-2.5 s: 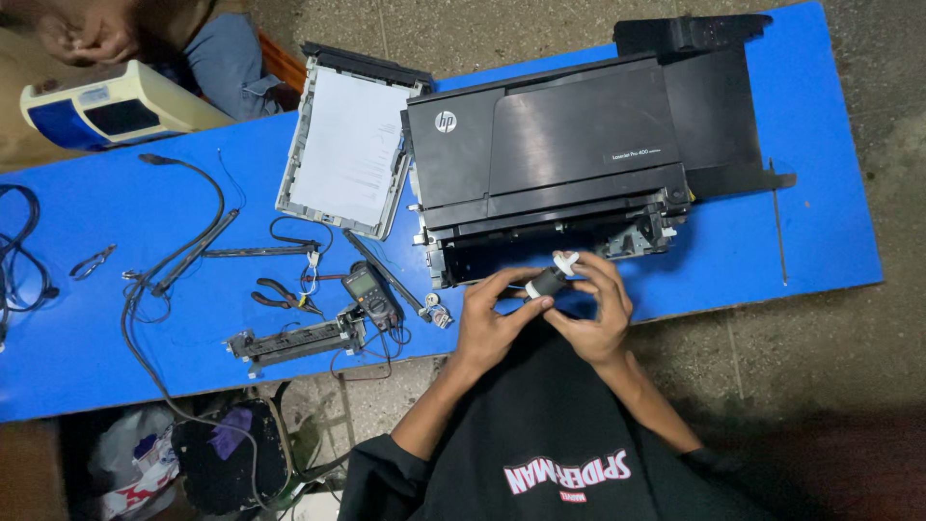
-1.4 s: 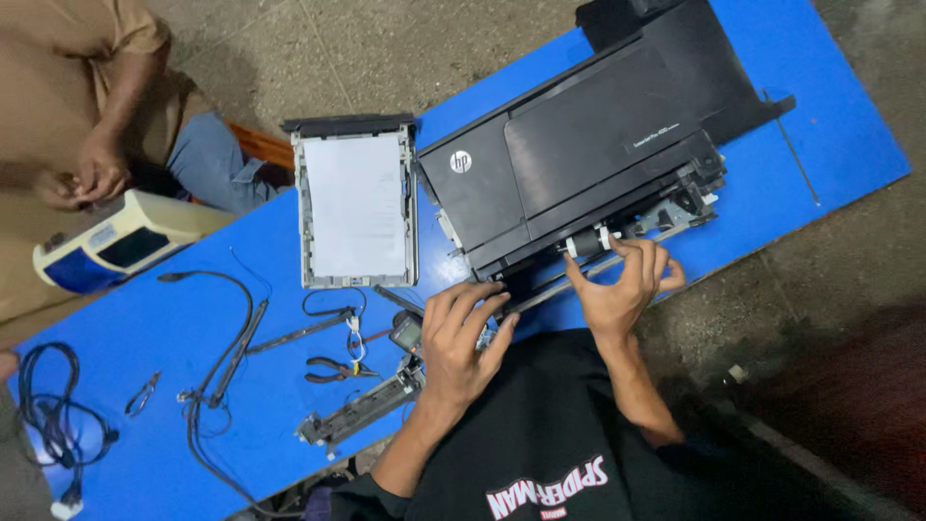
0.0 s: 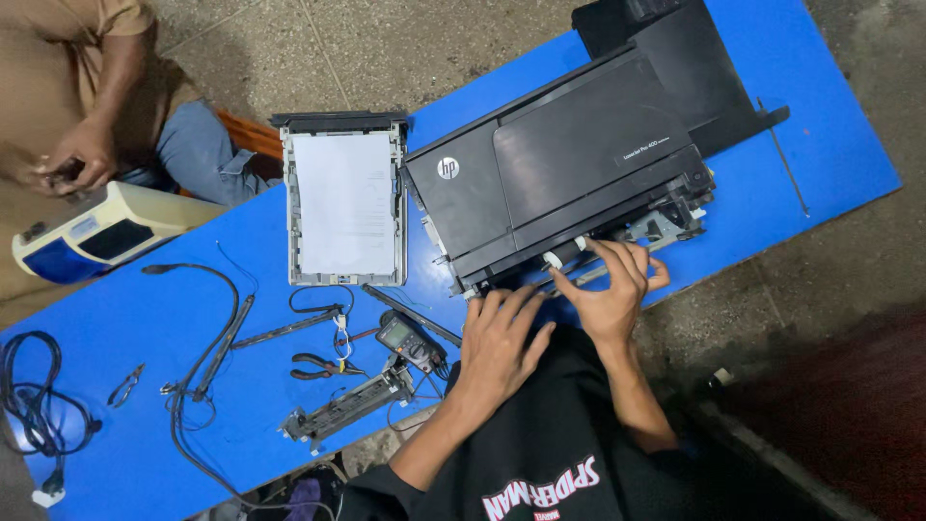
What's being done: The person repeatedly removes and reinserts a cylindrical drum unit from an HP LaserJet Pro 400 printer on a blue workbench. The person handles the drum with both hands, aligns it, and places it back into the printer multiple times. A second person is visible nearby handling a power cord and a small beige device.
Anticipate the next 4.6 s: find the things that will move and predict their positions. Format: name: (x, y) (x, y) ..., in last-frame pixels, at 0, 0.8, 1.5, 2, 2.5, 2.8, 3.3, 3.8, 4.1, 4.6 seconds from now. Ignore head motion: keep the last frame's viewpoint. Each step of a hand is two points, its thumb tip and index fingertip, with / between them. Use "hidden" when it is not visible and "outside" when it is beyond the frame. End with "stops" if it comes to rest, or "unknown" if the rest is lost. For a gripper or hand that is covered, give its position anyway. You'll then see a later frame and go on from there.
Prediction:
black roller with white ends: (566, 252) (606, 239) (602, 243) (592, 243) (577, 258) (571, 259) (572, 255) (577, 255) (582, 255) (586, 249)
left hand: (551, 330)/(540, 291) (553, 295)/(553, 262) (571, 310)/(559, 280) (571, 317)/(554, 297) (569, 341)/(552, 302) (566, 339)/(552, 296) (567, 325)/(552, 297) (570, 317)/(556, 305) (579, 314)/(562, 299) (605, 276)/(607, 238)
right hand: (554, 267)/(581, 242) (592, 262)/(626, 229) (590, 256)/(622, 234) (576, 253)/(615, 245) (558, 269)/(596, 257) (555, 276)/(592, 250) (577, 277)/(594, 249) (586, 277)/(595, 243) (592, 276)/(598, 241) (591, 282)/(611, 245)

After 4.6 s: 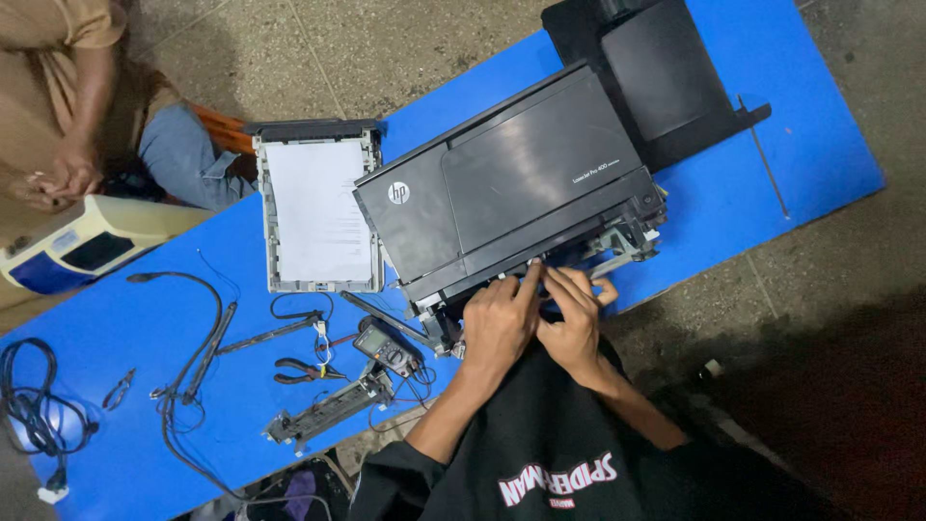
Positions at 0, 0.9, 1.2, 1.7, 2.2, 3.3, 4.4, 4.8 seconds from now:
black roller with white ends: (518, 271) (526, 256) (519, 263) (523, 252) (526, 263) (516, 260) (519, 265) (526, 275)
red-handled screwdriver: hidden hidden hidden hidden hidden hidden (603, 100) (503, 87)
black plastic printer cover: (654, 78) (654, 78) (654, 78) (654, 78) (654, 78) (654, 78) (735, 63) (721, 66)
left hand: (536, 297)/(536, 261) (533, 281)/(530, 249) (537, 273)/(537, 261) (466, 359)/(459, 356) (400, 359)/(392, 359) (539, 258)/(538, 245) (544, 263)/(540, 257) (552, 278)/(548, 268)
right hand: (526, 301)/(543, 267) (545, 297)/(551, 255) (552, 263)/(547, 256) (553, 248)/(556, 246) (556, 257)/(549, 253) (634, 305)/(629, 298) (628, 136)/(639, 70) (555, 96)/(553, 83)

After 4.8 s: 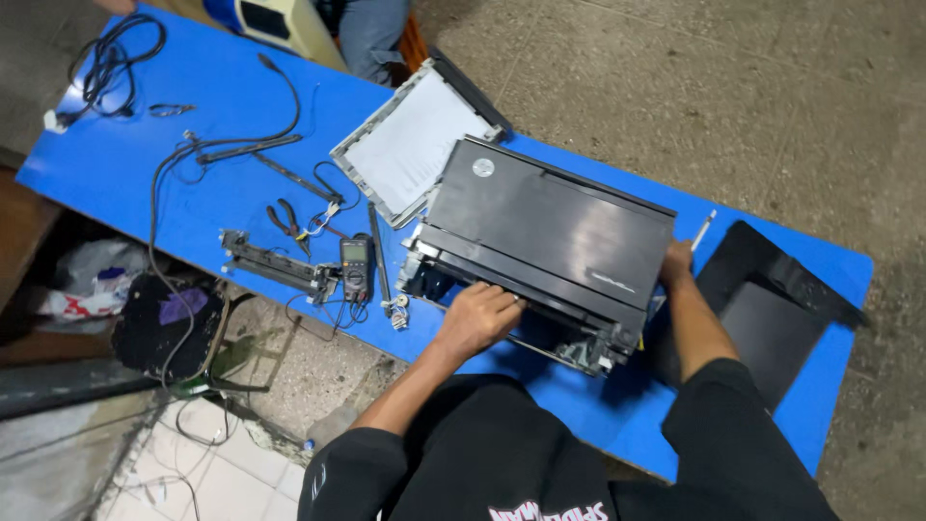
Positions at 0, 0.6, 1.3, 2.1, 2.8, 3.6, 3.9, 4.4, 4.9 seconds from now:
black roller with white ends: (503, 294) (537, 307) (530, 293) (521, 277) (520, 270) stops
red-handled screwdriver: (612, 177) (500, 11) (338, 122) outside stops
left hand: (516, 314)/(521, 304) (550, 331)/(546, 329) (539, 340)/(549, 317) (532, 287)/(530, 275) (531, 283)/(527, 273) (529, 285)/(537, 275) (527, 281)/(535, 269) (534, 285)/(531, 276) (532, 289)/(543, 275)
right hand: (638, 219)/(644, 210) (524, 35)/outside (368, 135)/(359, 103) (610, 316)/(621, 303) (536, 321)/(553, 317) (538, 319)/(554, 319) (539, 317)/(556, 317) (544, 322)/(559, 318) (543, 323)/(561, 305)

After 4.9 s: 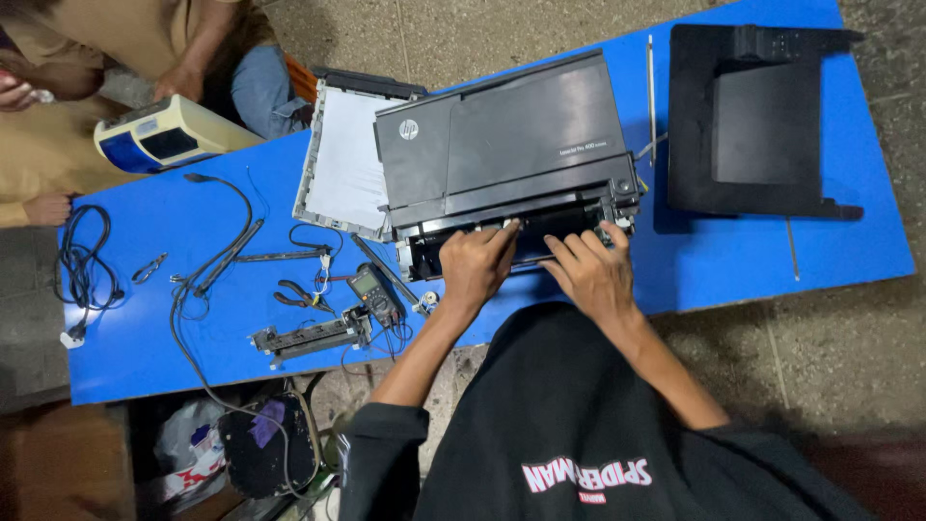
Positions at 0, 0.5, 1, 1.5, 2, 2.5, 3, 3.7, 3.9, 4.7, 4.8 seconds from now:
black roller with white ends: (493, 227) (492, 238) (495, 242) (496, 244) (519, 264) (517, 284) (521, 298) (511, 300) (509, 297) (499, 305) (494, 302)
left hand: (513, 240)/(514, 223) (507, 242)/(482, 234) (508, 250)/(473, 235) (499, 258)/(471, 239) (498, 279)/(482, 260) (488, 297)/(490, 279) (493, 309)/(492, 295) (482, 307)/(483, 296) (480, 306)/(481, 297) (472, 308)/(465, 274) (469, 308)/(471, 276)
right hand: (544, 264)/(549, 238) (516, 272)/(522, 231) (526, 249)/(522, 235) (523, 244)/(522, 233) (545, 268)/(540, 252) (551, 281)/(548, 269) (547, 288)/(549, 292) (543, 309)/(535, 277) (537, 313)/(529, 277) (522, 323)/(517, 287) (516, 321)/(510, 286)

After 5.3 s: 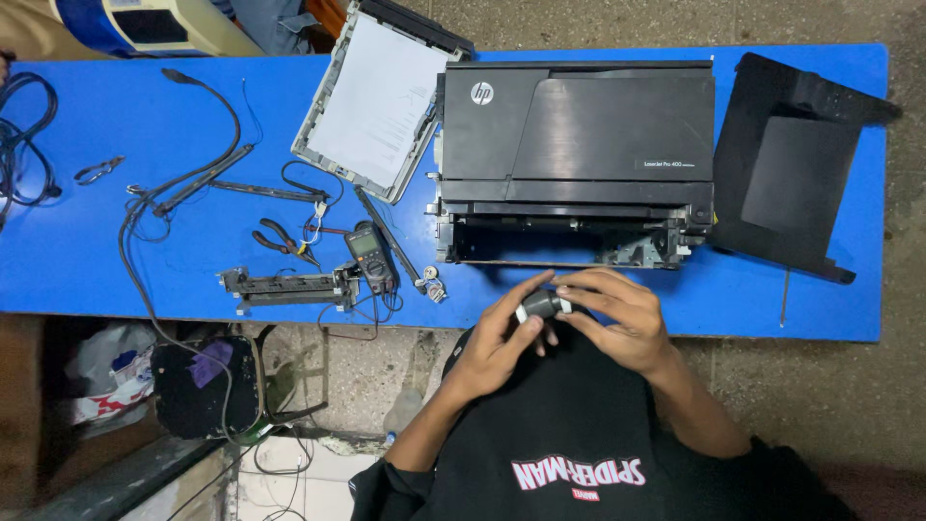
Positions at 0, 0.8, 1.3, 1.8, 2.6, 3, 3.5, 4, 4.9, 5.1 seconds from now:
black roller with white ends: (540, 305) (537, 349) (544, 343) (551, 281) (553, 292) (538, 298) (516, 293) (557, 281) (549, 244) (549, 245)
left hand: (538, 318)/(550, 275) (547, 343)/(563, 349) (561, 352)/(563, 339) (571, 290)/(569, 270) (551, 324)/(556, 264) (527, 329)/(530, 273) (500, 316)/(501, 263) (555, 308)/(551, 251) (510, 303)/(501, 244) (503, 304)/(501, 238)
right hand: (562, 316)/(563, 289) (581, 369)/(561, 351) (561, 356)/(567, 331) (556, 317)/(575, 274) (558, 318)/(568, 262) (554, 329)/(559, 272) (542, 329)/(543, 256) (553, 310)/(578, 277) (533, 252)/(571, 246) (529, 246)/(565, 251)

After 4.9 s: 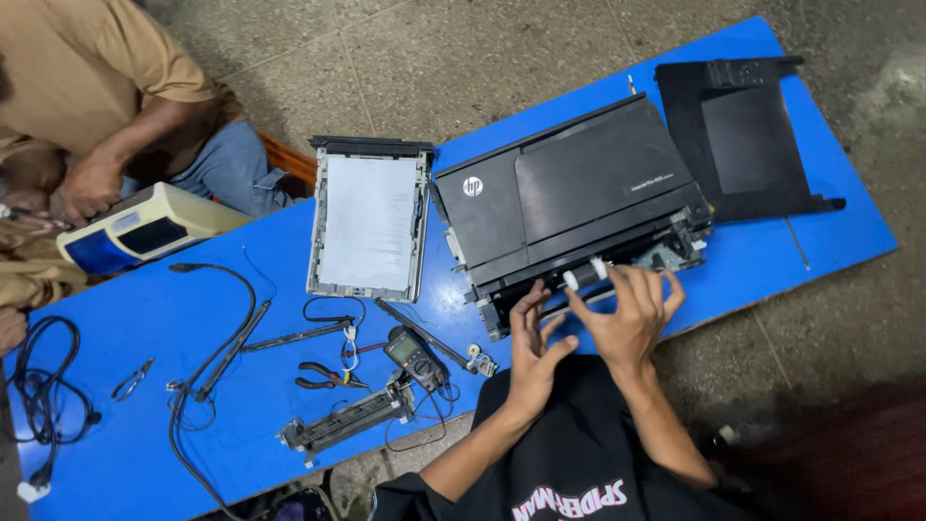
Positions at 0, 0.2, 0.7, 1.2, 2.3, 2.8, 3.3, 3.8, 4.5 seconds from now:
black roller with white ends: (584, 275) (584, 276) (572, 281) (565, 281) (571, 281) (571, 282) (582, 269) (577, 272) (573, 274)
left hand: (573, 340)/(541, 291) (567, 343)/(536, 285) (563, 356)/(535, 289) (569, 357)/(529, 291) (585, 351)/(533, 294) (584, 327)/(547, 293) (593, 282)/(586, 261) (591, 285)/(580, 263) (602, 284)/(593, 267)
right hand: (573, 287)/(604, 269) (567, 283)/(601, 276) (554, 291)/(586, 277) (563, 296)/(584, 275) (580, 290)/(589, 270) (598, 288)/(590, 270) (597, 276)/(602, 266) (605, 271)/(608, 264) (605, 270)/(607, 263)

